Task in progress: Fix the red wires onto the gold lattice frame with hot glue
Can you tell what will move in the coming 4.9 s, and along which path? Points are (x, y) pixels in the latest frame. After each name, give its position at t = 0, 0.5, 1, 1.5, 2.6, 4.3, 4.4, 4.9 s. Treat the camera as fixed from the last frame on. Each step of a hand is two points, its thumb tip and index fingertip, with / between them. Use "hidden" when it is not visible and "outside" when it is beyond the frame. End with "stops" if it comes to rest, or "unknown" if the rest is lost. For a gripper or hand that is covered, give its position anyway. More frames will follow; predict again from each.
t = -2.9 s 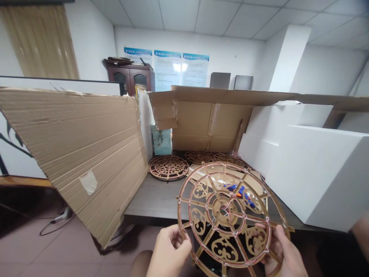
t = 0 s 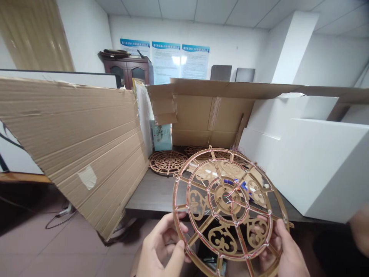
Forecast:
gold lattice frame with red and white wires: (228, 201) (231, 200) (232, 200) (226, 200) (224, 200) (220, 201) (220, 200) (218, 199)
left hand: (183, 232)/(184, 218) (192, 241)/(184, 208) (194, 232)/(181, 208) (190, 236)/(180, 212) (190, 222)/(172, 204) (190, 224)/(175, 208) stops
right hand: (269, 218)/(260, 216) (275, 222)/(265, 219) (280, 228)/(270, 224) (275, 227)/(263, 226) (276, 228)/(263, 229) (271, 224)/(258, 224) (272, 226)/(258, 224) (268, 225)/(257, 223)

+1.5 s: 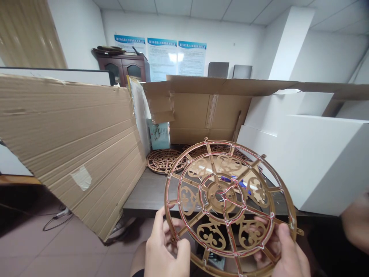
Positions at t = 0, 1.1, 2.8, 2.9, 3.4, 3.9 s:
gold lattice frame with red and white wires: (223, 198) (221, 197) (217, 199) (217, 197) (215, 197) (213, 195)
left hand: (186, 234)/(176, 211) (187, 220)/(169, 203) (187, 223)/(172, 207) (187, 222)/(171, 207) (188, 222)/(173, 208) (186, 221)/(170, 204)
right hand: (271, 222)/(260, 221) (272, 224)/(259, 224) (267, 220)/(255, 220) (268, 221)/(254, 220) (264, 220)/(253, 219) (258, 212)/(247, 214)

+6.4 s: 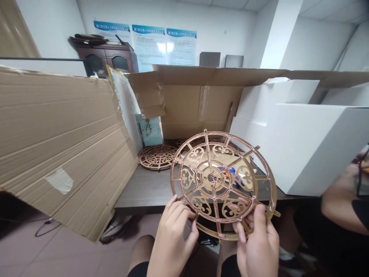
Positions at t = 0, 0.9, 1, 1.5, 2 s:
gold lattice frame with red and white wires: (216, 178) (213, 184) (212, 184) (184, 185) (163, 181)
left hand: (190, 219)/(196, 222) (165, 221)/(169, 217) (137, 214)/(145, 203) (168, 204)/(166, 198) (154, 205)/(155, 200)

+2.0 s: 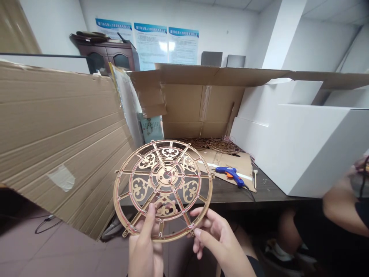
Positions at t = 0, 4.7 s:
gold lattice frame with red and white wires: (165, 180) (184, 181)
right hand: (193, 226)/(190, 216) (192, 223)/(193, 229)

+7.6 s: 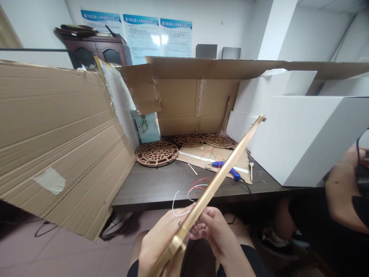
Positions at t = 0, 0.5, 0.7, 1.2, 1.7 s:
gold lattice frame with red and white wires: (212, 191) (204, 187) (204, 187) (205, 188) (208, 186)

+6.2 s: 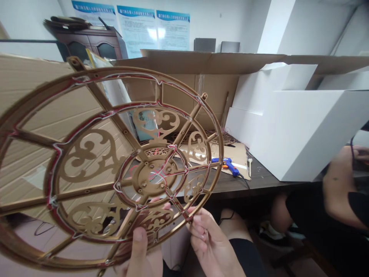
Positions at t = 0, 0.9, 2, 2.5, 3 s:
gold lattice frame with red and white wires: (151, 172) (156, 172) hidden (170, 177) (183, 177)
right hand: (196, 216)/(191, 213) (203, 212)/(202, 216) (198, 207)/(197, 209) (191, 208)/(190, 211) (196, 206)/(196, 211)

